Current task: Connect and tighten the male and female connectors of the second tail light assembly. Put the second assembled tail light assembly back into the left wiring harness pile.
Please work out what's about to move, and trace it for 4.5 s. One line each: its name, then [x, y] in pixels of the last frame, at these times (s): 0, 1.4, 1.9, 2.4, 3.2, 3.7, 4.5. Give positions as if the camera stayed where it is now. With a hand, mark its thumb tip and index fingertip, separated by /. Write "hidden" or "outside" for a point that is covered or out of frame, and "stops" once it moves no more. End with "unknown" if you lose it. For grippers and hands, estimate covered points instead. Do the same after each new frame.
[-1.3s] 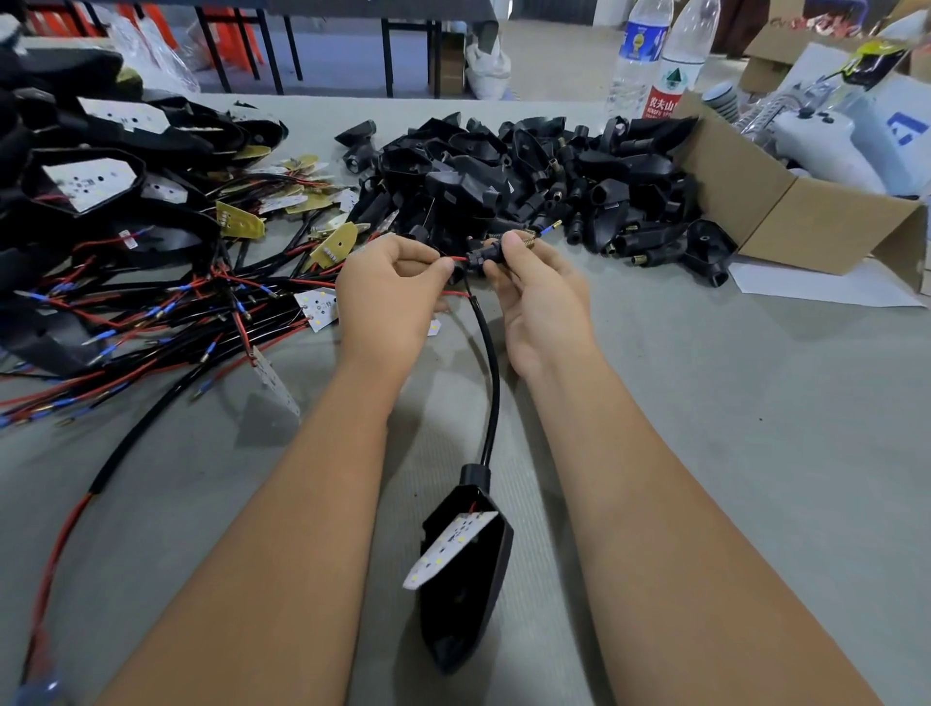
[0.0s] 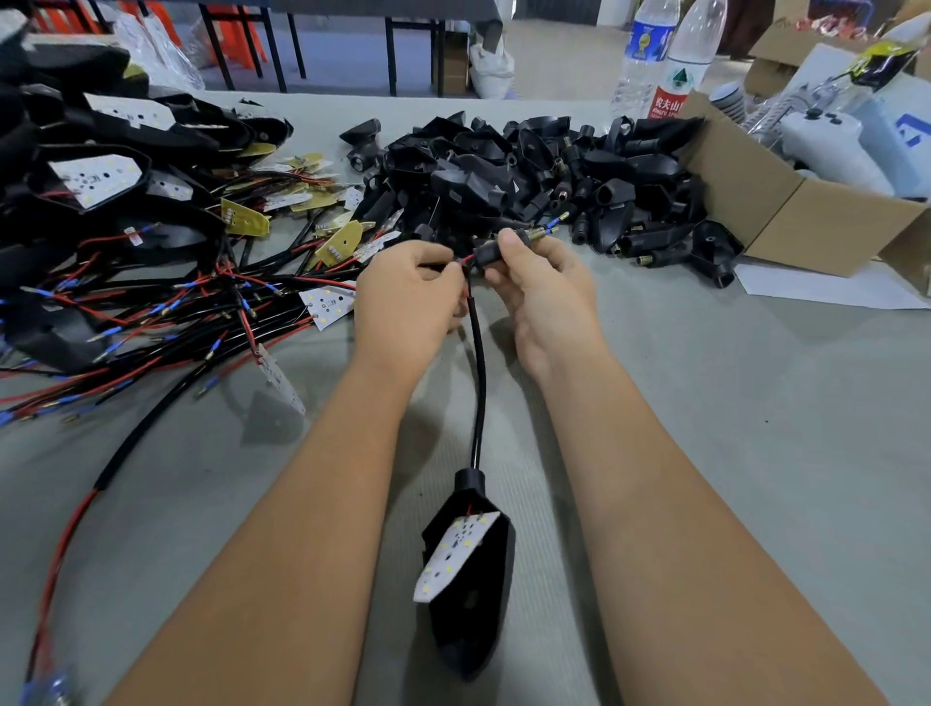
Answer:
black tail light with white LED board and cable: [468, 579] [450, 508] [452, 493] [419, 384] [396, 345] [276, 139] outside
black cylindrical connector stem: [495, 252] [508, 259] [489, 269] [479, 278] [462, 273] [400, 207] hidden
left hand: [447, 268]/[457, 254] [482, 259]/[497, 293] [468, 251]/[472, 311] [464, 273]/[458, 323] [445, 278]/[439, 317] [388, 251]/[414, 209] outside/[23, 13]
right hand: [498, 241]/[507, 246] [542, 228]/[517, 235] [570, 224]/[544, 232] [615, 233]/[598, 212] [495, 289]/[458, 242] [410, 250]/[406, 201] outside

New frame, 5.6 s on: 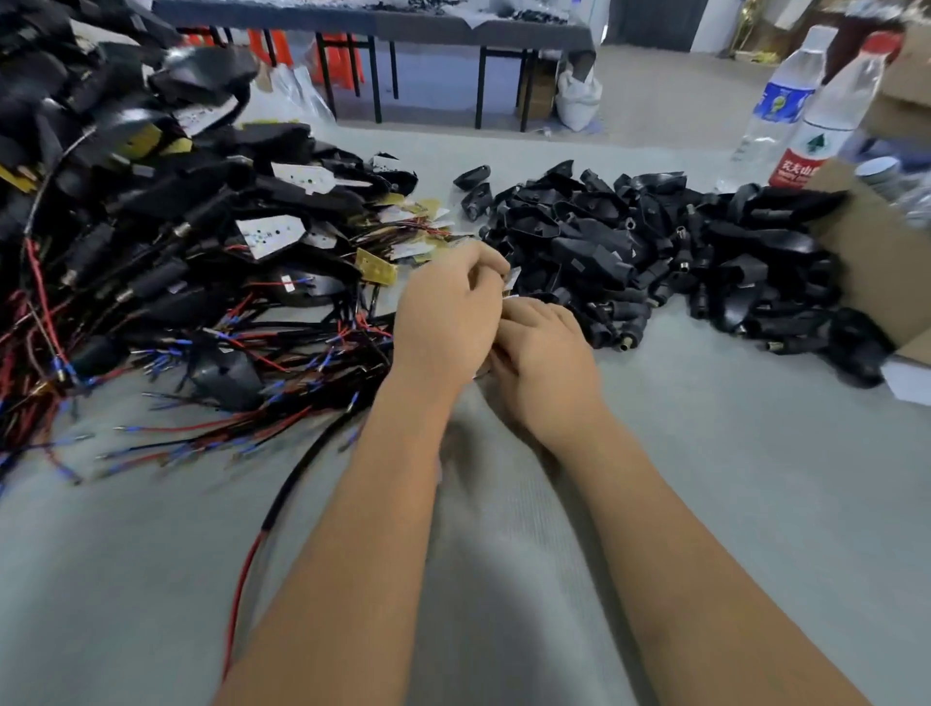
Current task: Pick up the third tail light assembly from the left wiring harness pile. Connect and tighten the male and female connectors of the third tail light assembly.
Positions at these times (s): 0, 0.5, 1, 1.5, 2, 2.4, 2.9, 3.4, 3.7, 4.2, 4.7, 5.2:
white LED board with red and black cable: hidden hidden hidden [496, 310] [678, 298] [699, 348] [826, 353] [767, 316] [765, 324] [769, 391] [741, 372] [760, 370]
black tail light housing: hidden hidden hidden hidden hidden hidden hidden [571, 311] [543, 309] [562, 297] [528, 279] [519, 283]
left hand: [478, 275]/[513, 276] [431, 338]/[430, 281] [385, 273]/[414, 272] [432, 325]/[437, 323] [642, 306]/[642, 300] [526, 302]/[520, 313] [584, 318]/[584, 318] [504, 327]/[520, 316] [528, 299]/[521, 289] [559, 311]/[554, 295] [501, 281]/[504, 294] [495, 287]/[495, 304]
right hand: [481, 338]/[477, 341] [507, 260]/[498, 248] [424, 383]/[414, 370] [532, 301]/[507, 300] [688, 301]/[669, 275] [686, 343]/[705, 302] [660, 273]/[638, 287] [574, 324]/[576, 357] [570, 310]/[560, 328] [560, 311]/[559, 348] [576, 284]/[554, 311] [527, 319]/[526, 315]

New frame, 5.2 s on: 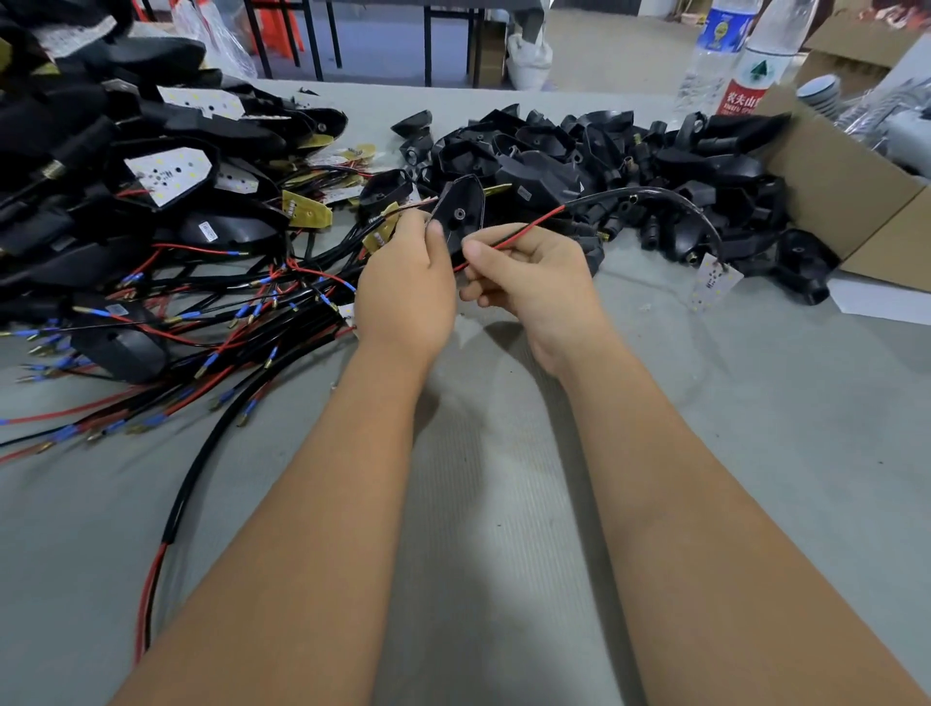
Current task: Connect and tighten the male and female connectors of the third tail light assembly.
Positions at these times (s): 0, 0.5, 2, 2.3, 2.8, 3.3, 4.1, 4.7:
white LED board with red and black cable: [713, 282] [727, 287] [725, 278] [726, 278] [693, 301] [664, 300] [552, 251] [511, 258]
black tail light housing: [458, 215] [475, 241] [489, 229] [492, 230] [483, 234] [488, 229] [465, 218] [485, 238]
left hand: [431, 219]/[435, 241] [461, 226]/[470, 232] [443, 208]/[485, 206] [444, 206]/[475, 205] [427, 210]/[464, 196] [432, 205]/[468, 203] [396, 207]/[435, 199] [432, 206]/[471, 214]
right hand: [468, 252]/[467, 247] [533, 224]/[523, 224] [530, 210]/[514, 223] [523, 222]/[523, 225] [520, 221]/[514, 230] [543, 216]/[537, 230] [557, 219]/[543, 229] [500, 243]/[532, 223]

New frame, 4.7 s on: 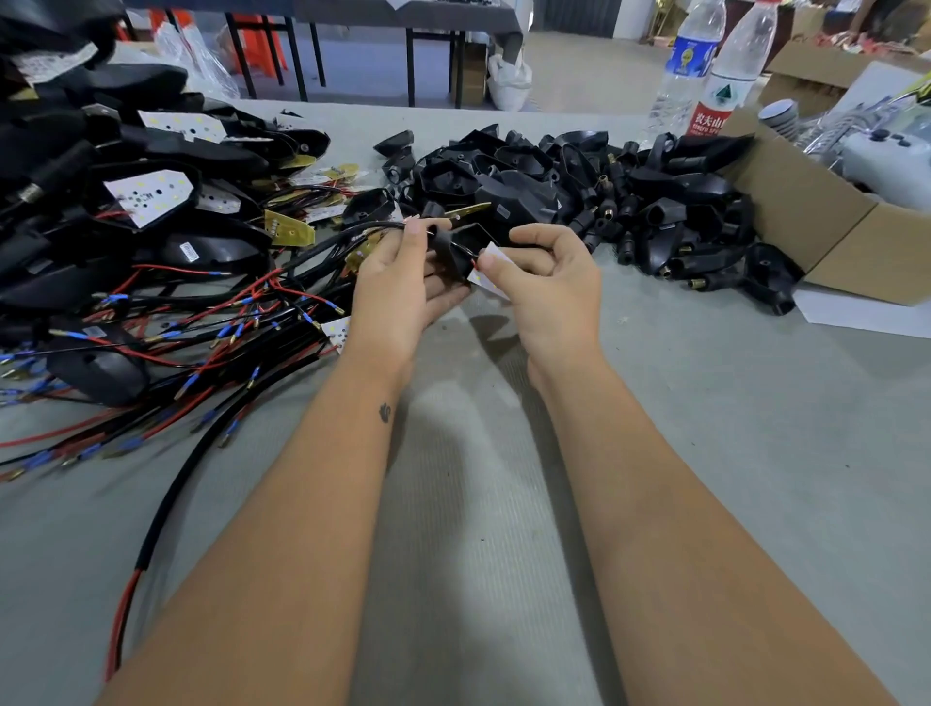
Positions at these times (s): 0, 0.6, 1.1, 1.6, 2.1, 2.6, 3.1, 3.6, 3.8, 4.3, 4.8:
white LED board with red and black cable: [492, 272] [469, 266] [493, 384] [510, 428] [498, 468] [501, 473] [503, 513] [504, 517] stops
black tail light housing: [465, 253] [476, 266] [491, 390] [504, 422] [484, 447] [485, 469] [485, 495] stops
black cylindrical connector stem: hidden hidden hidden hidden hidden [534, 277] [548, 242] [560, 244] [561, 250] [557, 256] [514, 260]
left hand: [413, 223]/[451, 231] [409, 221]/[445, 236] [511, 295]/[500, 322] [351, 212]/[392, 212] [373, 242]/[401, 226] [434, 247]/[453, 241] [468, 250]/[479, 263] [493, 264]/[495, 278] [495, 270]/[495, 284] [492, 288]/[486, 301] [485, 266]/[487, 279]
right hand: [480, 258]/[511, 238] [476, 271]/[503, 251] [488, 241]/[467, 254] [460, 288]/[460, 307] [489, 273]/[484, 303] [550, 298]/[546, 278] [546, 230]/[553, 242] [577, 220]/[550, 232] [575, 224]/[556, 239] [565, 227]/[551, 245] [514, 233]/[519, 244]

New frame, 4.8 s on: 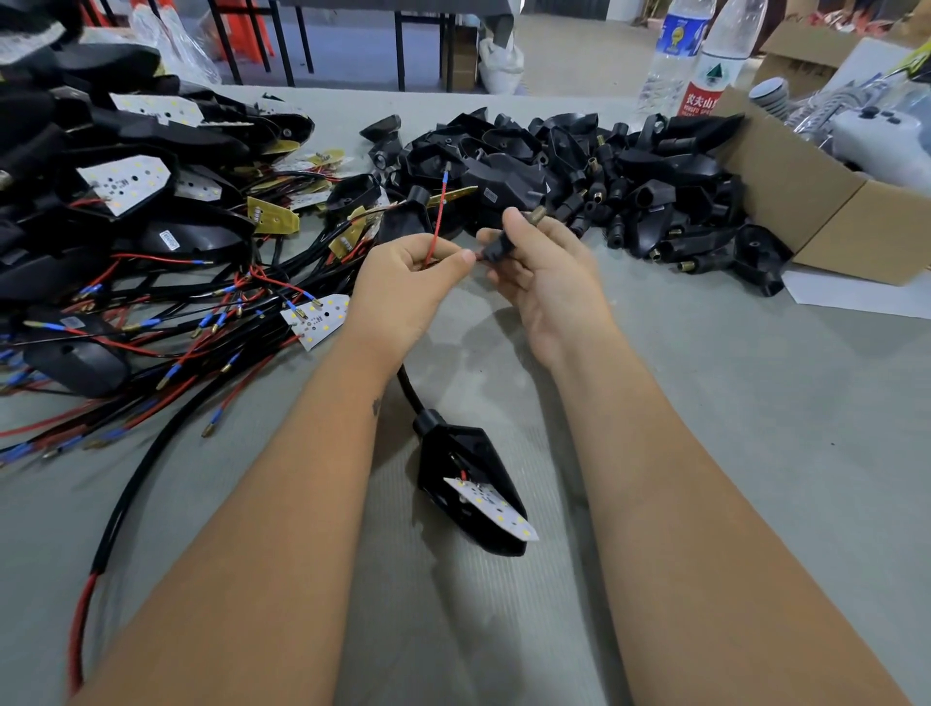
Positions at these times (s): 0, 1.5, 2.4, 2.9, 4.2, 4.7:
white LED board with red and black cable: [490, 508] [474, 533] [445, 536] [450, 537] [439, 566] [442, 562]
black tail light housing: [471, 486] [467, 512] [454, 525] [460, 526] [458, 535] [460, 536]
black cylindrical connector stem: [500, 245] [468, 245] [493, 228] [481, 235] [483, 242] [468, 243]
left hand: [471, 251]/[473, 264] [418, 235]/[440, 220] [437, 240]/[452, 241] [427, 242]/[438, 246] [438, 245]/[452, 257] [401, 228]/[427, 221]
right hand: [500, 217]/[504, 228] [491, 230]/[485, 207] [521, 226]/[520, 211] [511, 230]/[511, 216] [510, 226]/[505, 224] [495, 232]/[492, 224]

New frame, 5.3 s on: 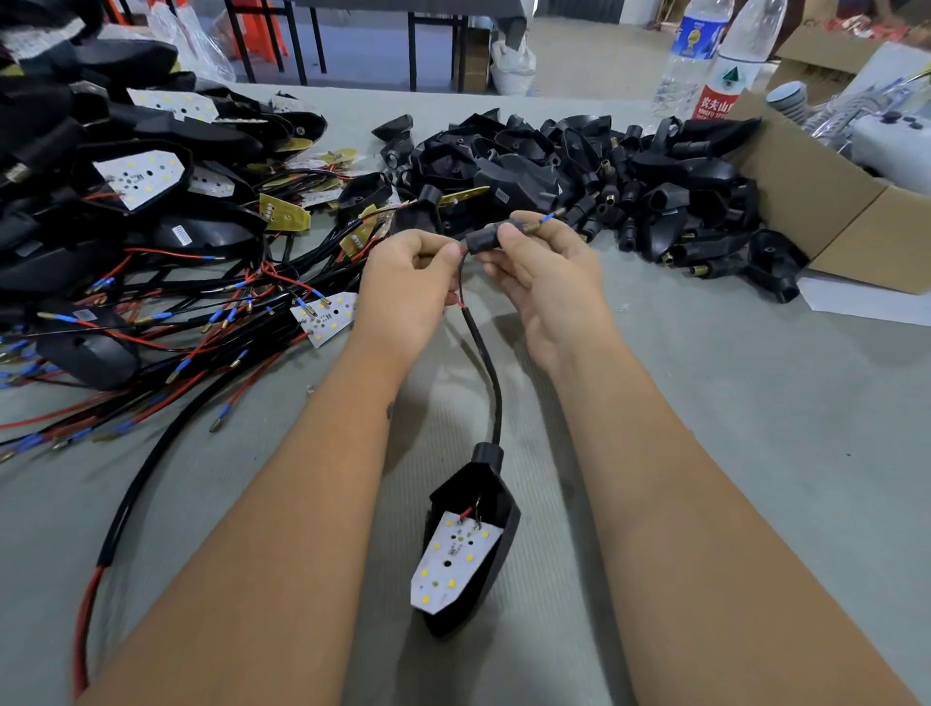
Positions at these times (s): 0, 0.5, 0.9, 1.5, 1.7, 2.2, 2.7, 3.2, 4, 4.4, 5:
white LED board with red and black cable: [454, 562] [457, 567] [461, 549] [454, 584] [454, 557] [436, 532] [431, 506] [419, 434] [414, 346] [419, 327] [438, 310]
black tail light housing: [468, 544] [469, 549] [471, 546] [469, 556] [468, 548] [446, 525] [442, 527] [439, 452] [408, 370] [424, 353] [444, 333]
black cylindrical connector stem: [487, 239] [476, 242] [488, 235] [496, 241] [504, 253] [495, 251] [491, 269] [492, 266] [480, 285] [466, 267] [485, 248]
left hand: [445, 246]/[456, 251] [438, 251]/[441, 230] [449, 257]/[451, 227] [473, 248]/[481, 242] [483, 259]/[487, 260] [471, 265]/[481, 267] [483, 269]/[507, 260] [482, 268]/[512, 251] [448, 294]/[485, 288] [439, 263]/[448, 229] [407, 227]/[434, 222]
right hand: [500, 234]/[510, 220] [484, 240]/[503, 225] [499, 233]/[518, 220] [524, 217]/[499, 229] [560, 219]/[534, 231] [576, 210]/[550, 209] [576, 224]/[554, 222] [553, 225]/[547, 235] [588, 240]/[569, 240] [485, 234]/[484, 260] [456, 267]/[479, 235]

